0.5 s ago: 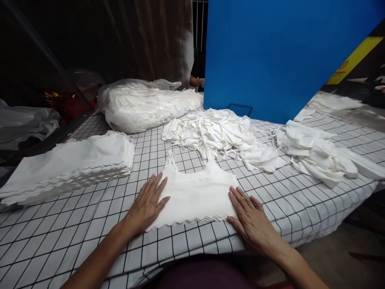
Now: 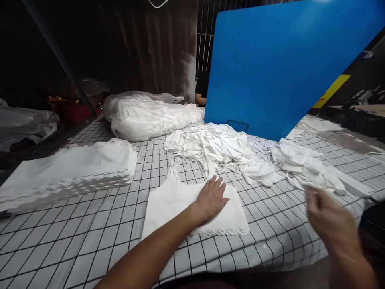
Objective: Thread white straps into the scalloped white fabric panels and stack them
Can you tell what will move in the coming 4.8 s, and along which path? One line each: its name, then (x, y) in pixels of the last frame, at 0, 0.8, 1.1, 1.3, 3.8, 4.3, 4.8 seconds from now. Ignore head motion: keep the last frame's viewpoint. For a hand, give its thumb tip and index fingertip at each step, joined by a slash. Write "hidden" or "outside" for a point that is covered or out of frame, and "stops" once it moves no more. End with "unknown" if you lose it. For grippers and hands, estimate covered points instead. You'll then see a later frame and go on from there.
left hand: (228, 198)/(225, 185) (224, 190)/(219, 179) (223, 190)/(218, 179) (222, 189)/(219, 179) (219, 189)/(216, 174) (217, 189)/(214, 173) (221, 189)/(218, 175)

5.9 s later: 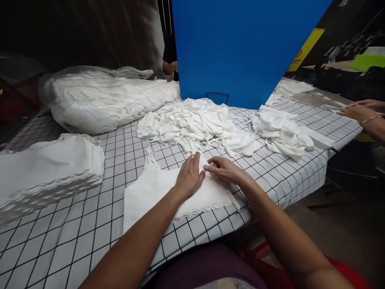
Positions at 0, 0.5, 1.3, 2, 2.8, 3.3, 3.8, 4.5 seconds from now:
left hand: (204, 169)/(200, 154) (205, 170)/(202, 153) (185, 173)/(187, 167) (194, 174)/(192, 174) (195, 174)/(195, 175) (195, 173)/(195, 175) (195, 174)/(190, 176) (195, 176)/(192, 163)
right hand: (203, 170)/(207, 168) (251, 209)/(250, 216) (208, 157)/(211, 163) (197, 161)/(197, 160) (197, 167)/(197, 167) (196, 167)/(197, 167) (194, 172)/(192, 169) (187, 130)/(192, 135)

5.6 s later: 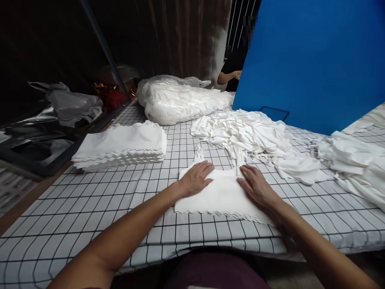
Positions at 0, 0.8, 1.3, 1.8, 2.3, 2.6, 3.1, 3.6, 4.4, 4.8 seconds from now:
left hand: (213, 179)/(216, 169) (208, 178)/(209, 168) (209, 178)/(211, 167) (207, 178)/(213, 170) (208, 178)/(208, 178) (207, 177)/(206, 180) (210, 178)/(212, 168) (204, 162)/(204, 153) (200, 161)/(200, 164) (205, 178)/(203, 175)
right hand: (239, 177)/(239, 167) (206, 146)/(207, 149) (195, 144)/(197, 142) (216, 182)/(202, 176) (195, 163)/(204, 163) (198, 165)/(203, 167) (231, 192)/(227, 196) (223, 156)/(220, 158) (202, 161)/(205, 164) (207, 172)/(215, 173)

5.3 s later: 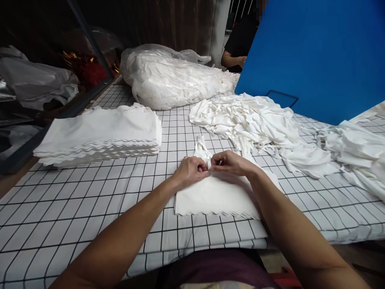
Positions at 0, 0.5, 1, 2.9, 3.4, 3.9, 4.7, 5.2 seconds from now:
thin stack of scalloped white camisole panels with straps: (219, 193) (219, 193) (236, 194) (283, 169) outside (95, 124) (99, 126) (111, 122)
left hand: (208, 174)/(205, 176) (210, 170)/(203, 170) (186, 177)/(173, 178) (157, 128)/(157, 132) unknown
right hand: (211, 170)/(218, 171) (209, 167)/(214, 168) (275, 188)/(286, 192) (362, 108)/(354, 114) outside (141, 115)/(141, 117) (142, 121)/(153, 118) (120, 124)/(128, 109)

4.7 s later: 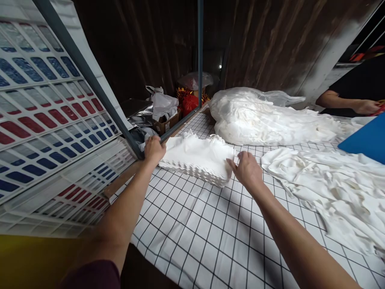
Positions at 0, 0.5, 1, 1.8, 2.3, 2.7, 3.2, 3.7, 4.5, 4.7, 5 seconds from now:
single white scalloped camisole panel: hidden hidden (370, 229) (298, 259) (295, 274) (341, 270) outside outside outside (352, 283) (348, 281)
left hand: (170, 146)/(166, 140) (191, 143)/(187, 135) (218, 161)/(221, 155) (280, 219)/(274, 213) (312, 228)/(294, 216) (371, 234)/(358, 231) (374, 225)/(362, 222) (327, 261)/(315, 262) outside (326, 221)/(329, 222) (306, 211)/(316, 219)
right hand: (225, 158)/(233, 156) (206, 153)/(214, 141) (322, 216)/(320, 208) (360, 282)/(357, 262) (347, 284)/(336, 283) outside/(362, 233) outside outside outside outside/(374, 262) outside

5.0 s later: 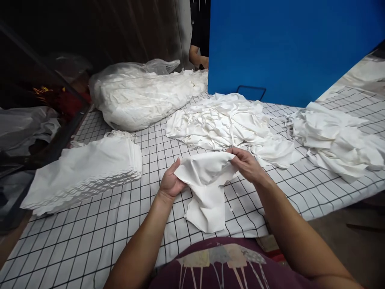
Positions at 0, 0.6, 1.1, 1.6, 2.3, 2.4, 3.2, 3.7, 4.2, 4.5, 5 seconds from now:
single white scalloped camisole panel: (206, 183) (216, 166) (231, 161) (237, 159) (210, 186) (211, 187) (184, 180) (175, 185) (174, 187) (174, 186) (173, 191)
left hand: (182, 158)/(191, 159) (190, 173)/(200, 158) (206, 174)/(208, 182) (232, 186)/(231, 185) (183, 173)/(179, 173) (198, 188)/(191, 184) (156, 164)/(156, 164) (156, 167)/(151, 171) (154, 164)/(150, 165) (153, 168)/(151, 161) (144, 169)/(142, 171)
right hand: (225, 156)/(224, 160) (229, 118)/(227, 128) (233, 124)/(231, 123) (248, 121)/(246, 123) (240, 169)/(244, 173) (241, 169)/(244, 173) (234, 162)/(238, 165) (174, 187)/(175, 179) (170, 185)/(171, 181) (168, 178)/(173, 178) (193, 189)/(194, 186)

